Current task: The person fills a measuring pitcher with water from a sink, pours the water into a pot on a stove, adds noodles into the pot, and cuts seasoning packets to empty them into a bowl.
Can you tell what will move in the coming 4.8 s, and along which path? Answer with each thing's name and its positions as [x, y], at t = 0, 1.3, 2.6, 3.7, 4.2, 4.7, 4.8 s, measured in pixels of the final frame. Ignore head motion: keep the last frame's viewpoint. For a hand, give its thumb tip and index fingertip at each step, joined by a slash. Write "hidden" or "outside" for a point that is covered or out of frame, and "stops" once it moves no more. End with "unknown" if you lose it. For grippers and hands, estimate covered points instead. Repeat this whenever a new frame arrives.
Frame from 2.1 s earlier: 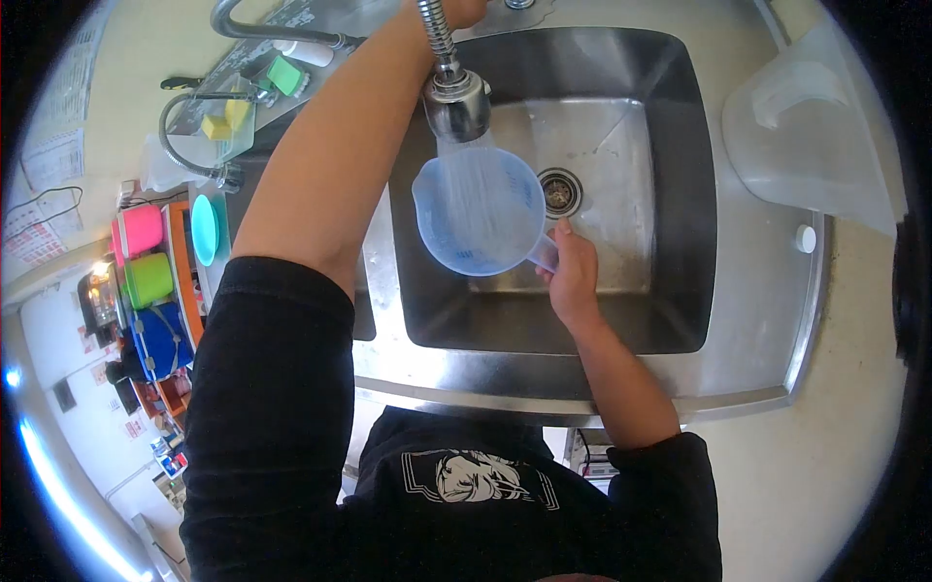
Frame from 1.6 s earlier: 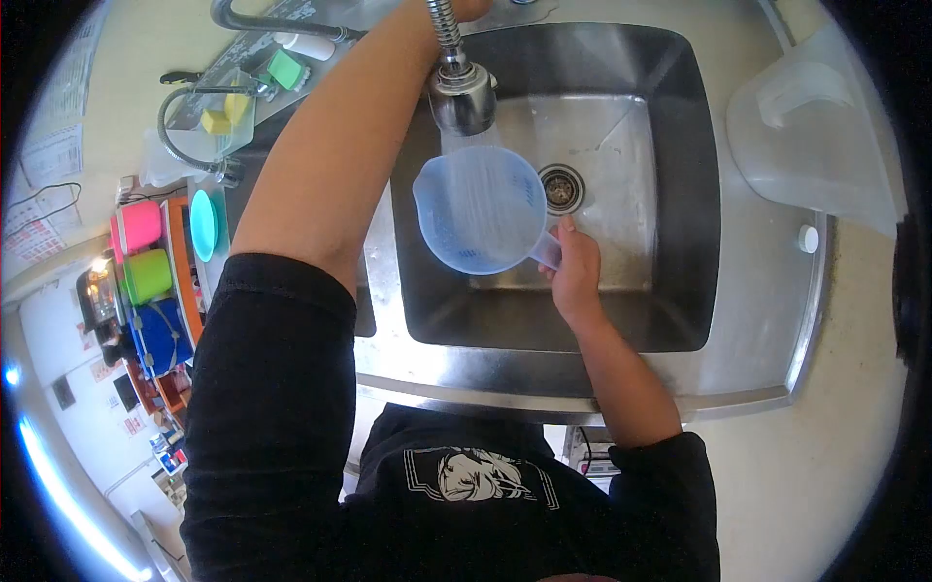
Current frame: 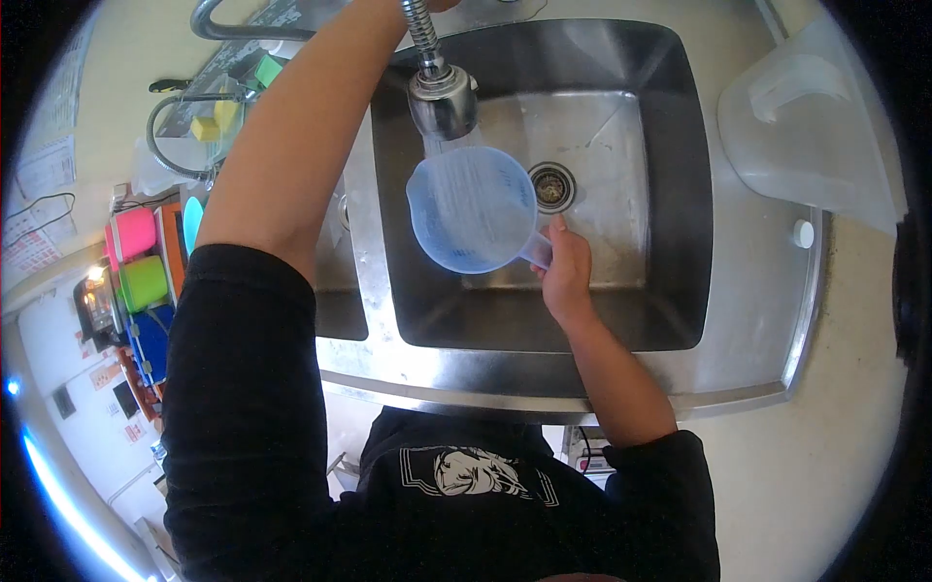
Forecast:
translucent blue measuring pitcher: [473, 210] [477, 207] [488, 267] [222, 434] [228, 475] [233, 485] [235, 488]
left hand: outside outside [291, 337]/[288, 343] [374, 500]/[388, 502] [313, 500]/[318, 490] [287, 523]/[291, 511] [289, 527]/[293, 518]
right hand: [558, 218]/[534, 252] [557, 217]/[538, 256] [592, 288]/[562, 290] [195, 426]/[207, 427] [208, 465]/[217, 469] [215, 478]/[223, 479] [218, 482]/[225, 482]

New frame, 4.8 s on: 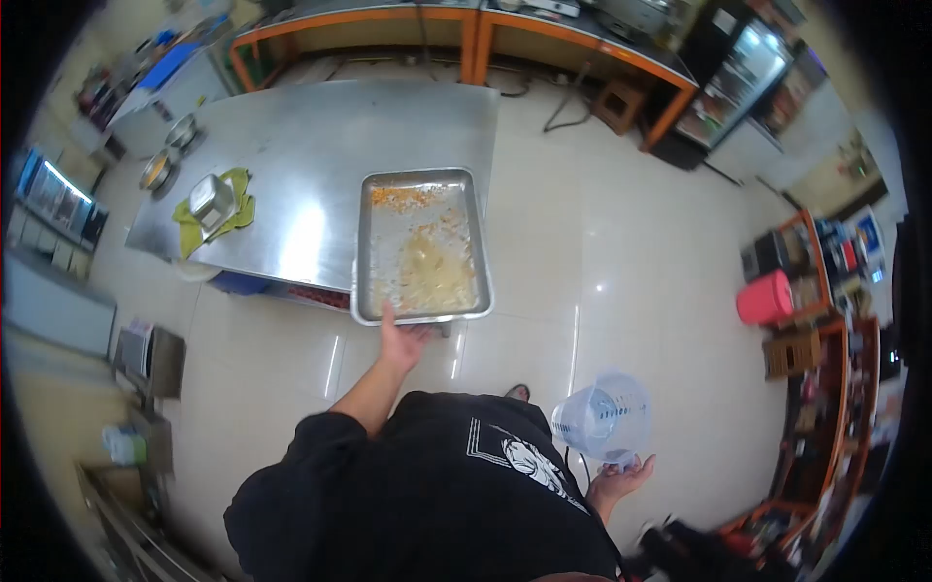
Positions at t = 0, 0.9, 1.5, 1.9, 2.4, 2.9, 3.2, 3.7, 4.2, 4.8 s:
translucent blue measuring pitcher: [604, 418] [656, 146] [583, 48] [551, 0] outside outside outside outside outside outside
metal tray with food residue: [421, 246] [491, 76] [486, 48] [441, 30] [410, 17] [381, 16] [362, 0] [361, 4] [357, 1] [353, 3]
left hand: [385, 299]/[410, 303] [475, 107]/[473, 114] [483, 74]/[484, 80] [434, 49]/[434, 56] [404, 33]/[404, 38] [372, 29]/[371, 37] [352, 12]/[350, 21] [348, 13]/[349, 18] [336, 4]/[342, 13] [361, 38]/[356, 46]
right hand: [655, 457]/[627, 451] [693, 146]/[680, 151] [608, 40]/[602, 45] outside outside outside outside outside outside outside

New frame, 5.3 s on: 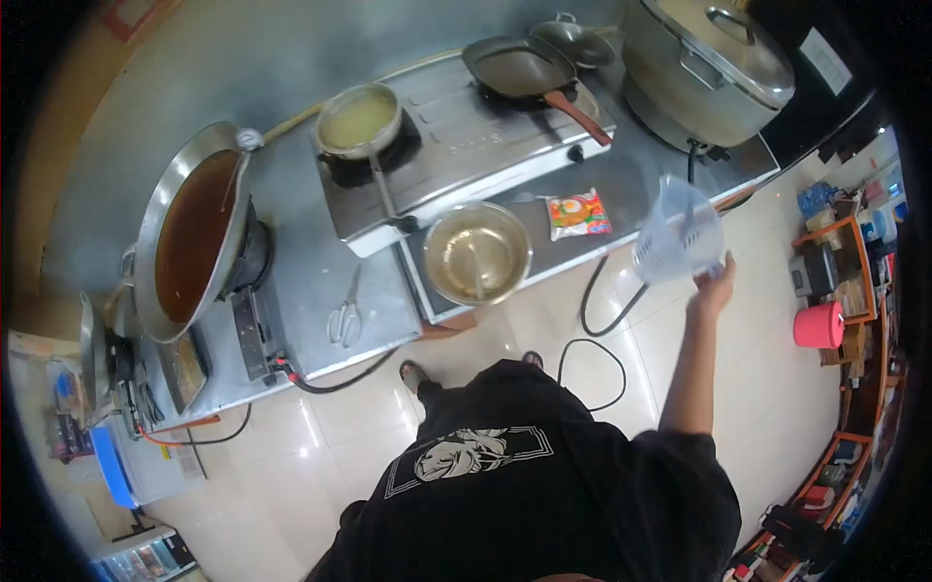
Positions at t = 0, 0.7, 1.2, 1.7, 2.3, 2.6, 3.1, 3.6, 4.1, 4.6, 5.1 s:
translucent blue measuring pitcher: [680, 233] [657, 161] stops
colorful instant noodle packet: [578, 215] [578, 215] [595, 241] [341, 381] [306, 394] [316, 409] [313, 414] [303, 411] [285, 407] [284, 412] [292, 433]
left hand: [405, 444]/[414, 461] [456, 478]/[447, 480] [434, 409]/[436, 420] [367, 400]/[357, 360] [329, 402]/[298, 364] [329, 410]/[297, 376] [324, 421]/[305, 390] [313, 420]/[303, 396] [283, 420]/[278, 416] [285, 426]/[280, 426] [293, 432]/[290, 417]
right hand: [724, 255]/[717, 248] [609, 214]/[624, 216] [588, 242]/[603, 235] [335, 386]/[342, 356] [304, 404]/[305, 386] [315, 403]/[316, 392] [311, 409]/[312, 402] [298, 398]/[306, 395] [296, 403]/[297, 399] [292, 407]/[292, 399] [289, 425]/[288, 421]

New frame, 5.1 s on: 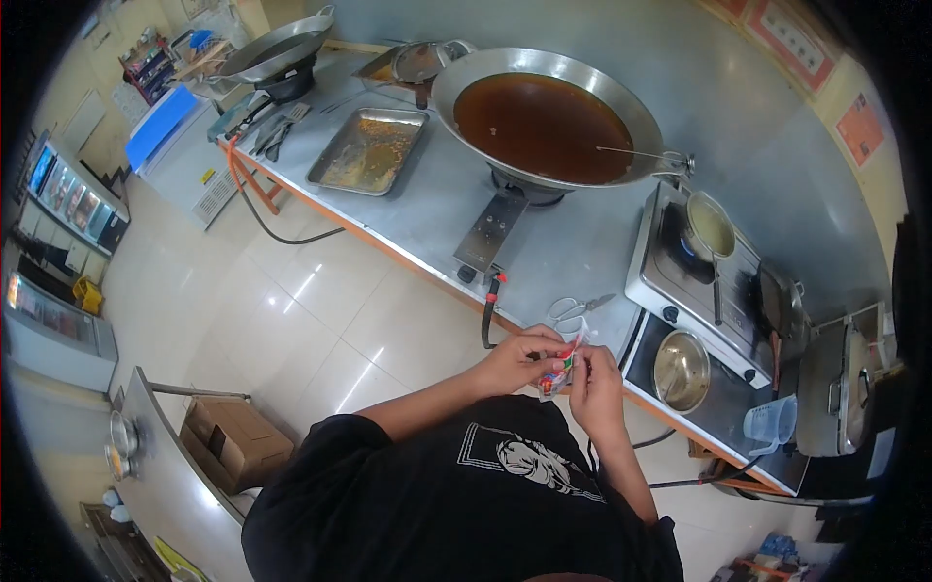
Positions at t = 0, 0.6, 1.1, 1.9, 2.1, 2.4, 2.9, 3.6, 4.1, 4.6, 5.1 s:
colorful instant noodle packet: [561, 367] [577, 375] [601, 406] [607, 426] [610, 428] [615, 432] [614, 436] [609, 431] [605, 428] stops
black gas burner knob: [466, 274] [466, 274] [466, 274] [443, 270] [447, 270] [442, 270] [445, 273] [440, 273] [451, 276] stops
left hand: [559, 366]/[570, 353] [571, 369]/[576, 367] [504, 315]/[493, 313] [442, 270]/[452, 270] [444, 270]/[454, 270] [440, 267]/[449, 270] [446, 268]/[449, 272] [442, 270]/[446, 272] [453, 272]/[456, 273] [452, 272]/[452, 274] [458, 274]/[460, 275]
right hand: [577, 362]/[578, 358] [589, 382]/[591, 376] [603, 413]/[603, 408] [610, 433]/[612, 429] [612, 436]/[614, 432] [616, 439]/[619, 436] [615, 443]/[618, 440] unknown

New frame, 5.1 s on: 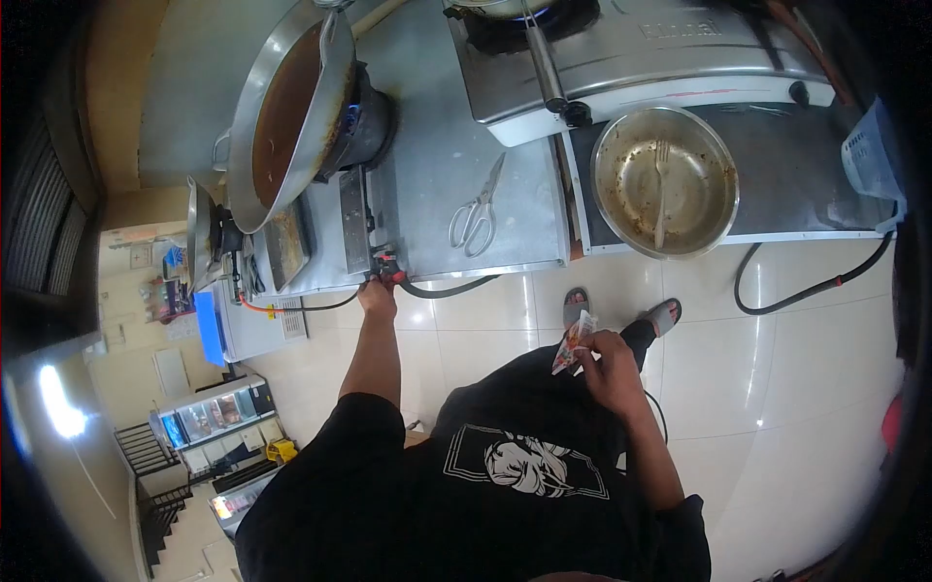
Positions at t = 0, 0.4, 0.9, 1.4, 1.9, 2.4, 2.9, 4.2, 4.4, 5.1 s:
colorful instant noodle packet: [574, 343] [575, 343] [535, 358] [391, 371] [362, 396] [361, 401] [327, 398] [332, 404] [315, 393] [326, 352]
left hand: [374, 274]/[377, 272] [379, 272]/[383, 272] [383, 275]/[371, 285] [396, 377]/[395, 359] [360, 387]/[356, 376] [362, 396]/[353, 371] [337, 393]/[330, 379] [334, 395]/[326, 389] [320, 389]/[311, 386] [323, 354]/[334, 359]
right hand: [583, 354]/[585, 344] [584, 351]/[584, 343] [544, 359]/[546, 353] [390, 377]/[394, 375] [353, 385]/[352, 382] [354, 392]/[349, 387] [328, 395]/[325, 394] [332, 411]/[338, 409] [315, 403]/[323, 403] [334, 381]/[323, 360]

